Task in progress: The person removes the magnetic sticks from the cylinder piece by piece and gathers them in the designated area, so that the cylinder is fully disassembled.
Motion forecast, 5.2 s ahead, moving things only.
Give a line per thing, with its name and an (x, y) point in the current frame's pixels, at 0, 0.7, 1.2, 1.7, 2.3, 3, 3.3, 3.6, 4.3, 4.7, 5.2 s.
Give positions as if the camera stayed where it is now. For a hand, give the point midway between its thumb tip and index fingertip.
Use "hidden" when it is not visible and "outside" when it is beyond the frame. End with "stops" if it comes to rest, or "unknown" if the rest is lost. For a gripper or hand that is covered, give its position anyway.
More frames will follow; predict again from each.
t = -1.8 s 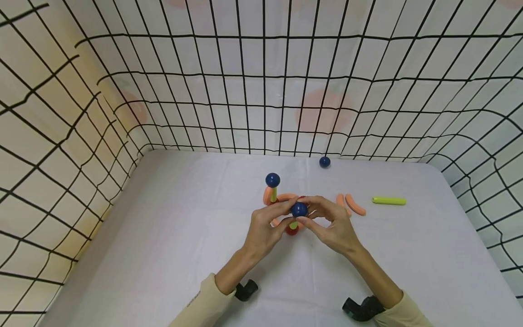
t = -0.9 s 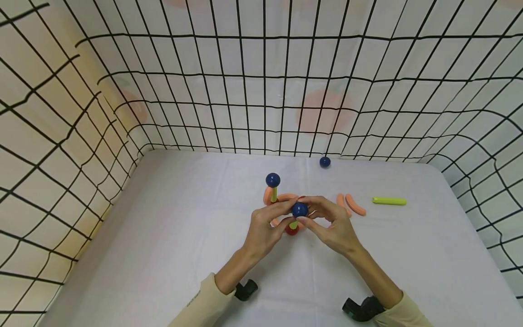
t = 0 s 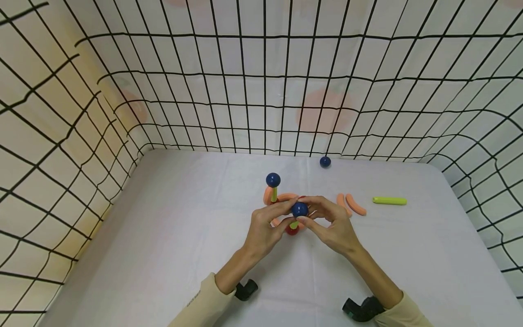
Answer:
left hand: (300, 209) (300, 209) (300, 209) (301, 209) (301, 209) (301, 209) (300, 208) (299, 208) (287, 224) (286, 231) (288, 233)
right hand: (303, 211) (303, 211) (304, 210) (304, 210) (304, 210) (304, 209) (304, 210) (303, 211) (304, 220) (304, 228) (306, 225)

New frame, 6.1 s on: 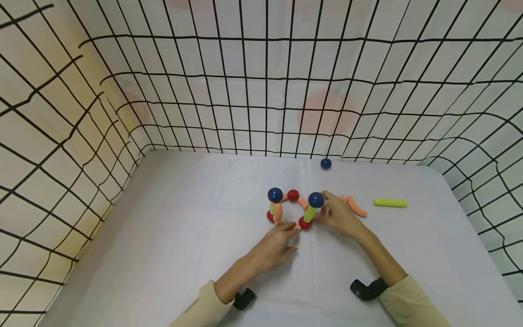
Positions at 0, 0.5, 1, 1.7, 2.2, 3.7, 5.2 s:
curved orange magnetic stick: (278, 213) (280, 214) (279, 213) (282, 215) (344, 195) (356, 202) (356, 202)
left hand: (302, 240) (295, 215) (284, 196) (282, 194) (283, 195) (282, 193) (278, 191)
right hand: (313, 214) (321, 246) (289, 216) (284, 215) (349, 197) (339, 180) (278, 189)

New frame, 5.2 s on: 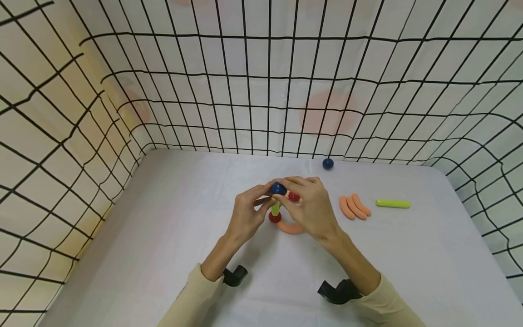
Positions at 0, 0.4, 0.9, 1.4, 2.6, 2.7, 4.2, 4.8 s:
blue magnetic ball: (319, 200) (319, 200) (319, 200) (319, 200) (319, 200) (319, 200) (323, 167) (316, 166)
blue magnetic ball: (279, 190) (314, 159) (346, 164) (340, 164) stops
left hand: (281, 191) (281, 194) (281, 194) (281, 195) (293, 197) (300, 201) (319, 206) (320, 207)
right hand: (280, 190) (315, 160) (349, 161) (345, 162) (320, 197) (319, 200) (325, 167) (319, 164)

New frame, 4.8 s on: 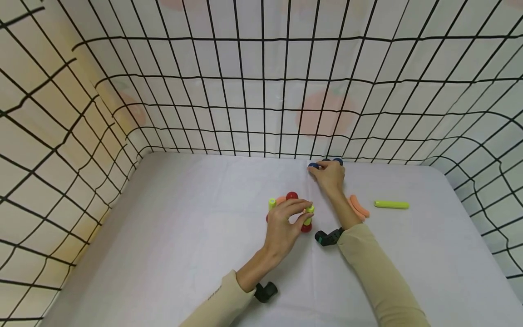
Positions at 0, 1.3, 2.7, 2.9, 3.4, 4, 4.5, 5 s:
blue magnetic ball: (313, 167) (319, 176) stops
lime green magnetic stick: (309, 216) (309, 216) (315, 218) (317, 217) (321, 214) (378, 202) (398, 213) (397, 216)
left hand: (316, 209) (315, 210) (313, 221) stops
right hand: (316, 165) (314, 196) (320, 216) (322, 214) (331, 206) (391, 198) (411, 212) (408, 215)

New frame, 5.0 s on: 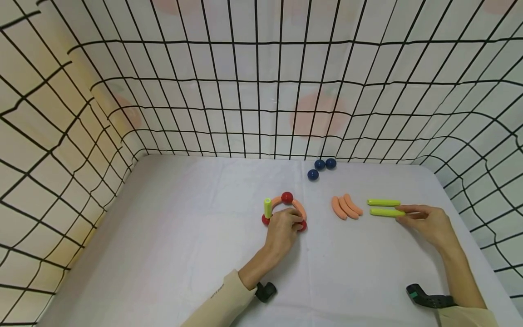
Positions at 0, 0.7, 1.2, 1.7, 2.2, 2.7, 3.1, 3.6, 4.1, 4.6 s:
lime green magnetic stick: (268, 209) (268, 209) (268, 209) (269, 208) (275, 218) (285, 219) (288, 220) (325, 203) (377, 207) (393, 218)
left hand: (306, 222) (279, 233) (269, 217) (274, 219) (278, 224) stops
right hand: (399, 213) (408, 205) (362, 196) (308, 204) (277, 218) (289, 220) (293, 221) (330, 202) (385, 206) (400, 217)

